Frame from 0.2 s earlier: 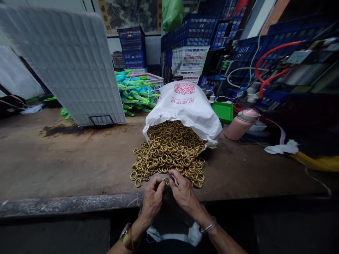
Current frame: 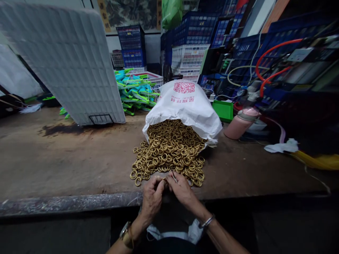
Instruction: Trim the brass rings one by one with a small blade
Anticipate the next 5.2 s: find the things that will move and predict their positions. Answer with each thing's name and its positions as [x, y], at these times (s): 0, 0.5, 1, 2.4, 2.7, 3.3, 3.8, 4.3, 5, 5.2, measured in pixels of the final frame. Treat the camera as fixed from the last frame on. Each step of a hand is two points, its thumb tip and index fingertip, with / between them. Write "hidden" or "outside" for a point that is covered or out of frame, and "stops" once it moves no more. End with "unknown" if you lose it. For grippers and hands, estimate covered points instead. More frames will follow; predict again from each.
small dark blade with white handle: [174, 179] [174, 179] [171, 181] [169, 185] [171, 176] [172, 175] [163, 187] [165, 172] [165, 158] [168, 168]
brass ring: [165, 181] [166, 183] [165, 184] [158, 189] [159, 190] [161, 190] [158, 188] [154, 190] hidden hidden
handful of brass rings: hidden hidden hidden hidden hidden hidden hidden [148, 209] [145, 201] [148, 198]
left hand: [164, 181]/[167, 186] [164, 180]/[164, 186] [164, 181]/[162, 186] [156, 185]/[155, 187] [158, 184]/[156, 187] [160, 185]/[160, 191] [158, 183]/[158, 189] [152, 187]/[152, 193] [146, 182]/[148, 189] [151, 181]/[152, 181]
right hand: [168, 175]/[168, 183] [167, 176]/[167, 183] [173, 185]/[167, 183] [160, 183]/[161, 190] [161, 179]/[163, 189] [162, 182]/[165, 187] [169, 192]/[163, 189] [174, 175]/[169, 172] [165, 160]/[163, 160] [160, 169]/[161, 173]

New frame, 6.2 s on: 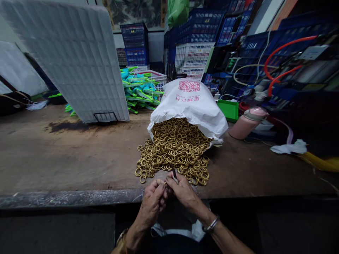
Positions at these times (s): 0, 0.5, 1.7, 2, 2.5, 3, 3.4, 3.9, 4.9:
small dark blade with white handle: [175, 176] [167, 186] [164, 161] [170, 175] [180, 176] [177, 178] [169, 188] [165, 177] [161, 173]
brass ring: hidden hidden hidden [164, 183] [168, 185] [169, 187] [164, 186] [159, 188] hidden
left hand: [164, 181]/[164, 191] [165, 182]/[162, 189] [154, 179]/[153, 183] [163, 182]/[165, 176] [167, 187]/[170, 188] [169, 185]/[169, 196] [167, 184]/[165, 191] [158, 188]/[159, 196] [153, 183]/[152, 188]
right hand: [167, 177]/[167, 184] [177, 193]/[168, 186] [166, 164]/[164, 165] [165, 182]/[167, 186] [170, 182]/[170, 187] [171, 181]/[172, 189] [176, 194]/[168, 190] [173, 181]/[168, 178] [166, 178]/[164, 175]

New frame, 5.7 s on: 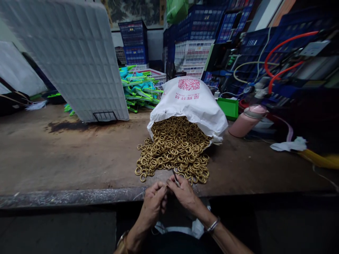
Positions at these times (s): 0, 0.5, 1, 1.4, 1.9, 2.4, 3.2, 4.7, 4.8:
small dark blade with white handle: [176, 179] [168, 185] [173, 178] [181, 175] [173, 176] [171, 171] [182, 164] [181, 168] [181, 167]
left hand: [167, 185]/[167, 193] [165, 184]/[164, 190] [164, 188]/[163, 192] [160, 182]/[162, 188] [160, 183]/[161, 190] [164, 181]/[162, 178] [170, 168]/[169, 174] [171, 173]/[170, 180] [171, 174]/[171, 180]
right hand: [168, 180]/[171, 186] [174, 191]/[168, 188] [183, 186]/[177, 180] [183, 179]/[181, 174] [181, 179]/[177, 175] [178, 177]/[175, 172] [174, 168]/[176, 172] [173, 167]/[175, 175] [173, 167]/[175, 176]

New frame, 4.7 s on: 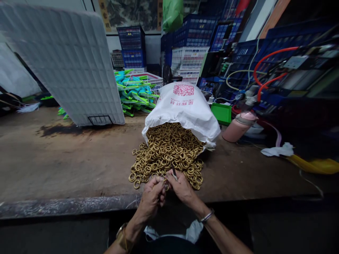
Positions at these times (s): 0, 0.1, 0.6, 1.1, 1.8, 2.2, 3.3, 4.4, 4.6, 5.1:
small dark blade with white handle: [174, 174] [175, 174] [167, 183] [173, 181] [174, 182] [174, 179] [172, 180] [166, 180] [167, 163] [168, 160]
brass ring: hidden hidden hidden [165, 187] [167, 185] [164, 192] [164, 192] [159, 193] hidden hidden
handful of brass rings: hidden hidden hidden [145, 199] [149, 206] [153, 199] hidden [151, 213] [147, 207] [145, 201]
left hand: [164, 180]/[163, 187] [164, 181]/[164, 187] [163, 183]/[161, 189] [148, 181]/[149, 186] [154, 187]/[153, 189] [163, 193]/[167, 190] [162, 189]/[162, 196] [156, 193]/[156, 199] [151, 188]/[155, 196] [149, 186]/[151, 188]
right hand: [167, 173]/[169, 182] [167, 174]/[169, 182] [173, 189]/[165, 186] [171, 183]/[171, 181] [168, 183]/[168, 185] [164, 192]/[165, 191] [166, 185]/[166, 193] [173, 186]/[167, 182] [173, 168]/[169, 163] [172, 163]/[169, 163]

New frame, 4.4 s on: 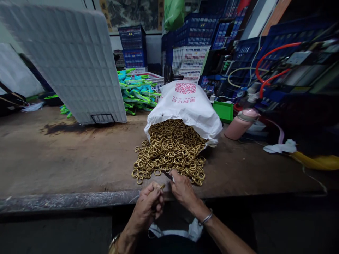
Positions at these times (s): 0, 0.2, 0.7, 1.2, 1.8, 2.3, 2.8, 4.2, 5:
small dark blade with white handle: [169, 176] [170, 160] [171, 157] [172, 179] [176, 178] [176, 178] [168, 187] [156, 164] [178, 182]
handful of brass rings: [155, 206] [151, 200] [148, 196] hidden hidden hidden hidden hidden hidden
left hand: [160, 187]/[159, 194] [155, 182]/[158, 191] [152, 181]/[154, 183] [161, 176]/[161, 180] [167, 181]/[166, 189] [168, 183]/[167, 192] [166, 182]/[165, 190] unknown
right hand: [176, 181]/[170, 178] [176, 164]/[172, 159] [174, 159]/[171, 160] [165, 175]/[167, 183] [167, 180]/[171, 184] [169, 179]/[170, 183] [176, 194]/[168, 189] [164, 167]/[159, 165] [169, 183]/[170, 187]

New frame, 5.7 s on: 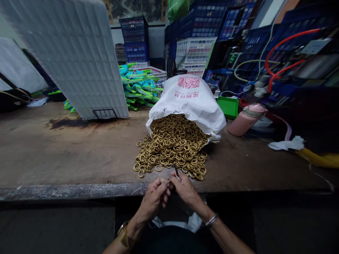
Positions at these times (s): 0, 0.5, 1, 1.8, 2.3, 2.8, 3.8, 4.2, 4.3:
small dark blade with white handle: [177, 174] [167, 183] [157, 170] [168, 172] [170, 170] [168, 171] [164, 173] [157, 164] [156, 163]
brass ring: [168, 181] [163, 184] [151, 187] hidden hidden hidden hidden [144, 197] [143, 197]
brass ring: hidden hidden hidden [159, 181] [161, 180] [161, 180] [159, 182] [148, 184] [147, 184]
left hand: [168, 181]/[168, 188] [165, 181]/[164, 188] [150, 183]/[152, 185] [159, 179]/[160, 183] [163, 180]/[164, 187] [161, 178]/[162, 188] [158, 183]/[158, 190] [149, 179]/[151, 185] [147, 179]/[149, 183]
right hand: [171, 176]/[171, 182] [176, 187]/[169, 183] [162, 173]/[161, 168] [160, 178]/[164, 183] [162, 173]/[164, 182] [161, 175]/[162, 183] [171, 179]/[166, 175] [160, 167]/[157, 161] [158, 165]/[155, 158]

